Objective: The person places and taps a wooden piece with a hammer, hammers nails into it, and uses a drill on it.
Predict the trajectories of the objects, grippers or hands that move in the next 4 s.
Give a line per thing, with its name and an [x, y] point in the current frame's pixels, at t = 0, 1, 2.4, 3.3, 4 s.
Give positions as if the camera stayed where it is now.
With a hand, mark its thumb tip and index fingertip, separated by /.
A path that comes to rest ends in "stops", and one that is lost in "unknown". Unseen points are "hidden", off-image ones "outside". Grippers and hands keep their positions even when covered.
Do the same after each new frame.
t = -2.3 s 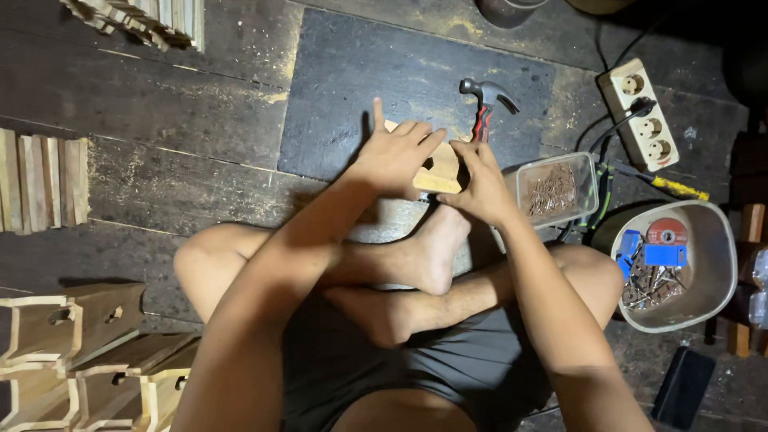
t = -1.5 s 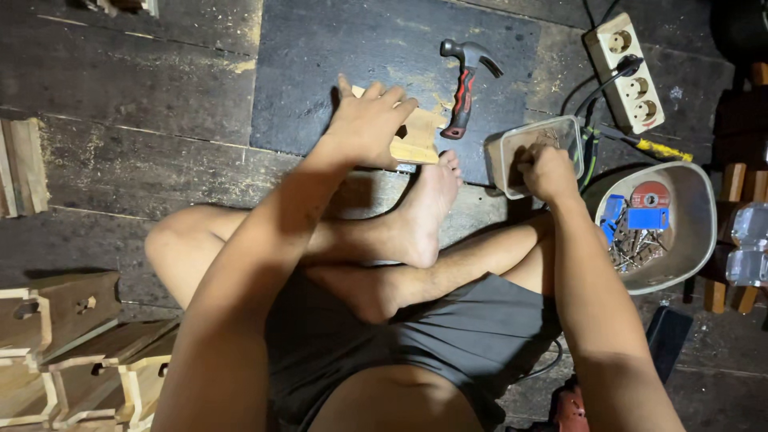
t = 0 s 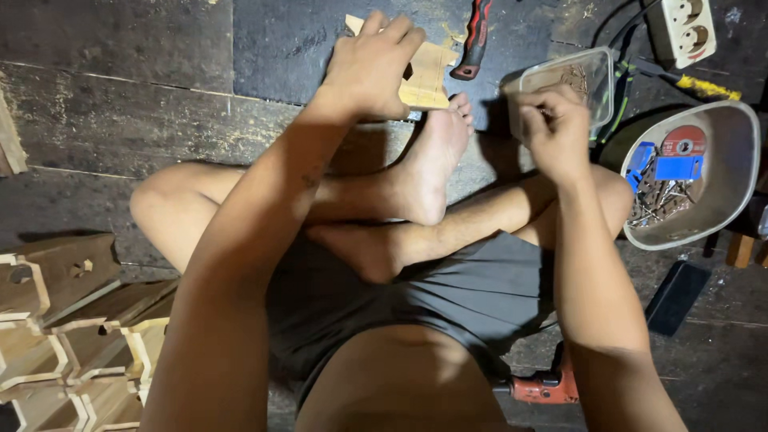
red and black claw hammer: [476, 30] [476, 30] [476, 30] [479, 2] [482, 130]
right hand: [528, 114]/[520, 109] [442, 102]/[442, 101] [427, 102]/[434, 108] [441, 44]/[476, 25] [469, 166]/[495, 123]

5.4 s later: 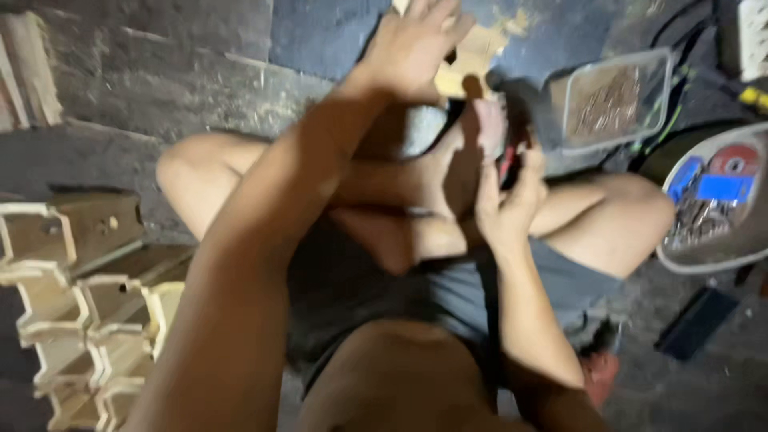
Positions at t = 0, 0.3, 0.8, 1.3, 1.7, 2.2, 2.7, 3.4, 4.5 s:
wooden panel with cutout: [458, 53] [456, 55] [459, 55] [461, 54] [463, 51] [461, 42] [432, 85] [474, 110] [510, 125]
red and black claw hammer: [516, 134] [560, 128] [561, 124] [523, 139] stops
green-handled cutting pliers: [675, 99] [675, 99] [675, 99] [675, 99] [674, 90] [672, 81] [665, 80] [741, 41] [565, 192]
left hand: [446, 114]/[469, 28] [447, 105]/[468, 29] [441, 108]/[476, 22] [445, 111]/[470, 24] [448, 100]/[463, 33] [450, 107]/[472, 10] [400, 84]/[487, 73] [482, 179]/[512, 36] [501, 186]/[543, 65]
right hand: [495, 168]/[520, 146] [532, 158]/[578, 128] [537, 163]/[580, 119] [567, 117]/[597, 97] [682, 98]/[712, 68] [640, 134]/[696, 78] [629, 120]/[692, 83] [723, 85]/outside [528, 272]/[573, 259]

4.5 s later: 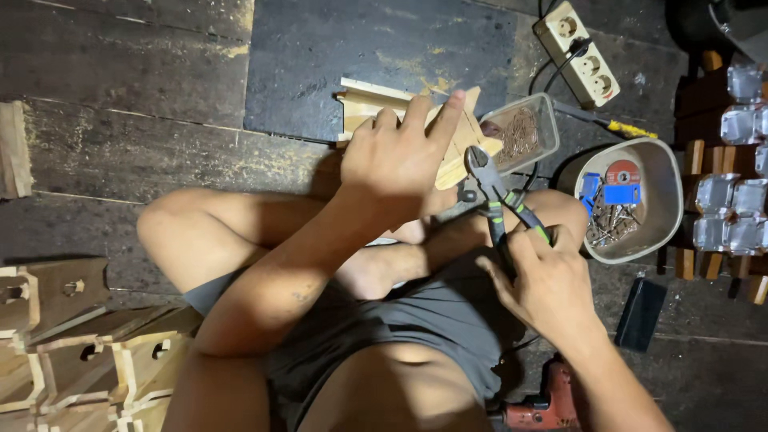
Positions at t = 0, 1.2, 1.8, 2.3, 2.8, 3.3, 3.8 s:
wooden panel with cutout: [446, 146] [400, 115] [401, 115] [398, 117] [404, 119] [408, 125] [402, 128]
green-handled cutting pliers: [498, 194] [616, 97] [575, 117] stops
red corded drill: [556, 400] [556, 400] [556, 400] [563, 388] [591, 386] [704, 298] [528, 142]
left hand: [449, 197]/[460, 100] [389, 150]/[415, 107] [392, 144]/[415, 108] [385, 146]/[415, 107] [392, 141]/[409, 114] [395, 150]/[414, 121] [391, 146]/[407, 136]
right hand: [484, 267]/[516, 248] [587, 112]/[606, 115] [608, 188]/[629, 177] [579, 384]/[604, 398] [592, 423]/[578, 403] [642, 169]/[643, 182] [572, 196]/[549, 199]

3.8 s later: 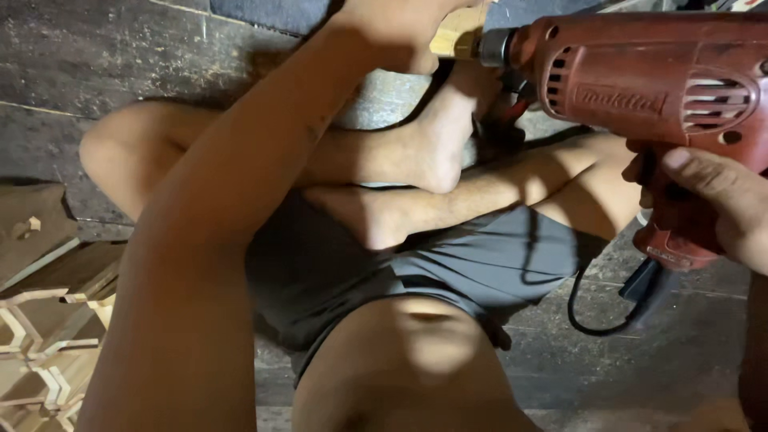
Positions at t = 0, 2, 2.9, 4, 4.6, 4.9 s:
wooden panel with cutout: [454, 29] [460, 4] [447, 7] [456, 10] stops
red corded drill: [654, 90] hidden [566, 341] stops
left hand: [432, 57]/[459, 44] [446, 58]/[482, 2] [425, 57]/outside [428, 58]/[481, 4] stops

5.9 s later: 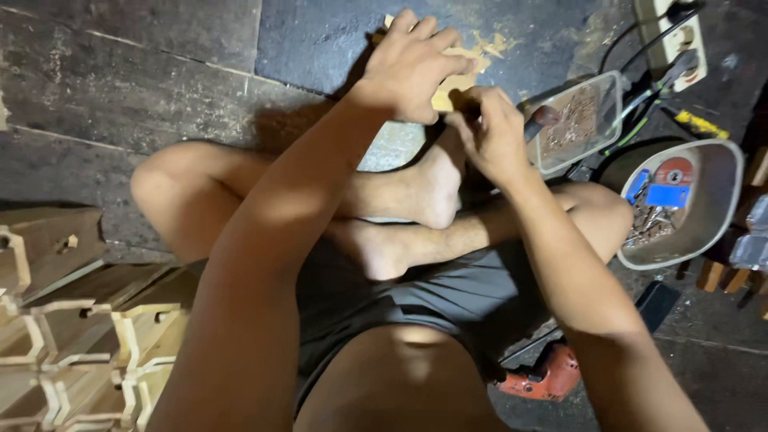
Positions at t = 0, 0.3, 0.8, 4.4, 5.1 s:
wooden panel with cutout: [452, 74] [455, 83] [453, 88] hidden [444, 110]
red and black claw hammer: [535, 124] [503, 163] [523, 186] [516, 159] [504, 173]
left hand: [438, 121]/[474, 74] [443, 118]/[470, 80] [444, 125]/[470, 78] [358, 325]/[340, 301] [433, 126]/[423, 111]
right hand: [454, 120]/[469, 109] [524, 169]/[514, 143] [512, 224]/[538, 223] [494, 176]/[535, 141] [482, 183]/[512, 149]

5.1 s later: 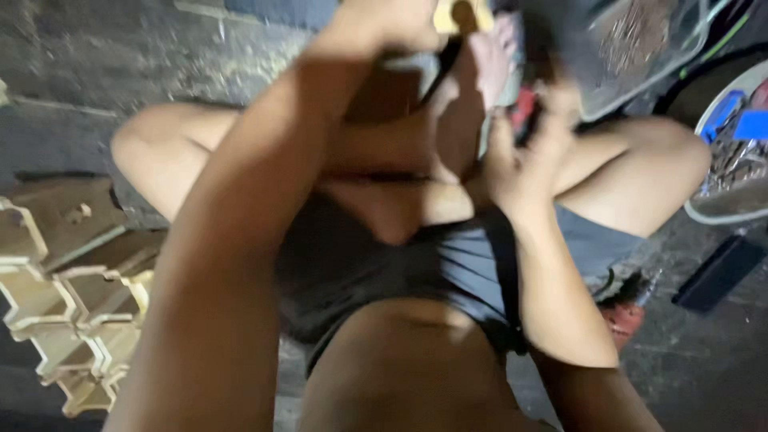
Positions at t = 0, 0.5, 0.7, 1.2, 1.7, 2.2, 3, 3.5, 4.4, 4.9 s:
wooden panel with cutout: [456, 17] outside outside outside outside outside outside outside outside outside
red and black claw hammer: [528, 94] [560, 65] [558, 65] [567, 66] [558, 65] [508, 41] outside stops
left hand: [443, 42]/[431, 22] [445, 37]/outside [455, 41]/outside [460, 20]/outside [454, 23]/outside [460, 23]/outside [474, 12]/outside outside [410, 8]/outside [412, 3]/[397, 15]
right hand: [501, 110]/[539, 60] [519, 106]/[539, 71] [528, 106]/[587, 55] [527, 105]/[574, 59] [515, 113]/[525, 87] [507, 107]/[523, 62] outside outside [500, 36]/[524, 10] [629, 48]/[638, 27]

